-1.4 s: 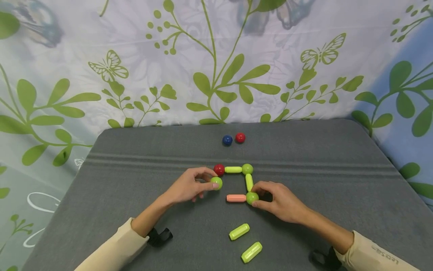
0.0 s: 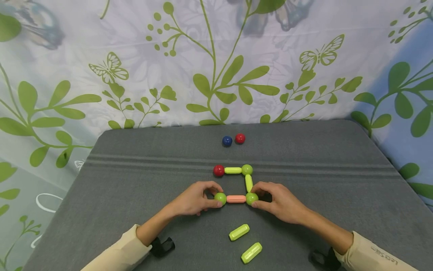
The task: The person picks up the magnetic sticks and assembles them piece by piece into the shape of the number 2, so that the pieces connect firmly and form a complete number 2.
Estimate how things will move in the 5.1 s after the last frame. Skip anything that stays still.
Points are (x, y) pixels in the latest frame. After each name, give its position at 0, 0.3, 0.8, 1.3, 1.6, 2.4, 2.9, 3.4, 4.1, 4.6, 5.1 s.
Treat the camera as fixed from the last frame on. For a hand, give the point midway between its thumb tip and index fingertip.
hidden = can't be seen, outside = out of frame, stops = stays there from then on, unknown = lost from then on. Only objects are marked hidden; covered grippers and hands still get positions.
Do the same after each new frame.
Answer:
lime green magnetic stick: (239, 232) (239, 232) (239, 232) (239, 232) (239, 232) (239, 231) (235, 233) (221, 233) (221, 230) (212, 213) (215, 213)
left hand: (226, 201) (226, 199) (226, 199) (225, 200) (226, 199) (243, 230) (238, 231) (225, 233) (225, 230) (215, 213) (219, 212)

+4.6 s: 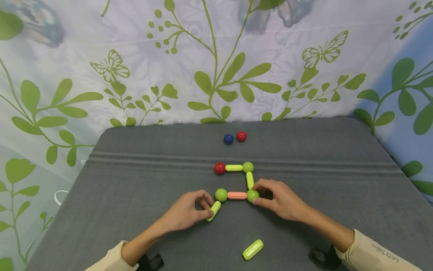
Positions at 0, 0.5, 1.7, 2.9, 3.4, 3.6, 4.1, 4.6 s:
left hand: (217, 211) (220, 210) (223, 210) (229, 136) (232, 135) (233, 137) stops

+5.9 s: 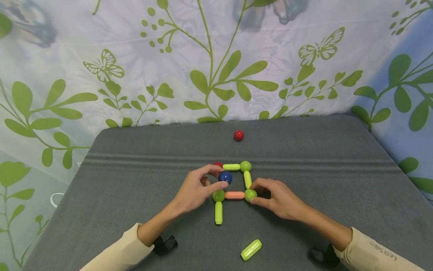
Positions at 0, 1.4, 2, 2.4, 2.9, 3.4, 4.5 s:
blue magnetic ball: (225, 178) (218, 233) stops
left hand: (228, 180) (224, 233) (225, 235) (225, 233) stops

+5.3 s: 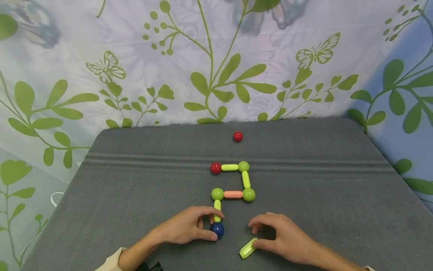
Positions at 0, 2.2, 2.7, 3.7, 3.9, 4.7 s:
lime green magnetic stick: (249, 248) (235, 231) stops
right hand: (253, 237) (241, 229) (241, 229) (254, 181) (254, 167) (243, 138)

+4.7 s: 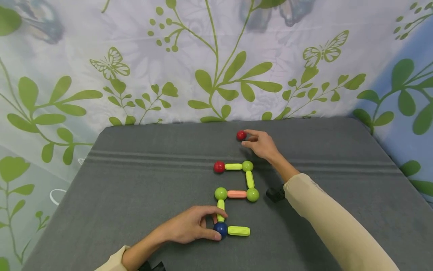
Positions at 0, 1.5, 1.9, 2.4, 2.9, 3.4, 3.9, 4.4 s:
red magnetic ball: (242, 135) (239, 140) (239, 140) (241, 144) (246, 162) (256, 185) (259, 215) (262, 233)
right hand: (247, 137) (242, 139) (242, 140) (244, 144) (249, 164) (258, 187) (260, 216) (263, 235)

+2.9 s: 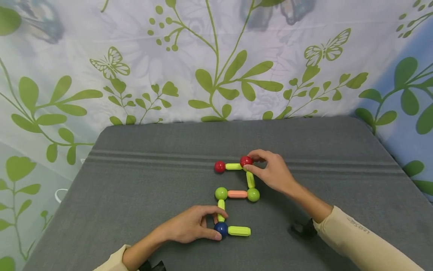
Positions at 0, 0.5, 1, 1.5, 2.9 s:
red magnetic ball: (246, 162) (257, 185) (259, 215) (263, 233) hidden
right hand: (249, 164) (259, 188) (261, 217) (264, 235) unknown

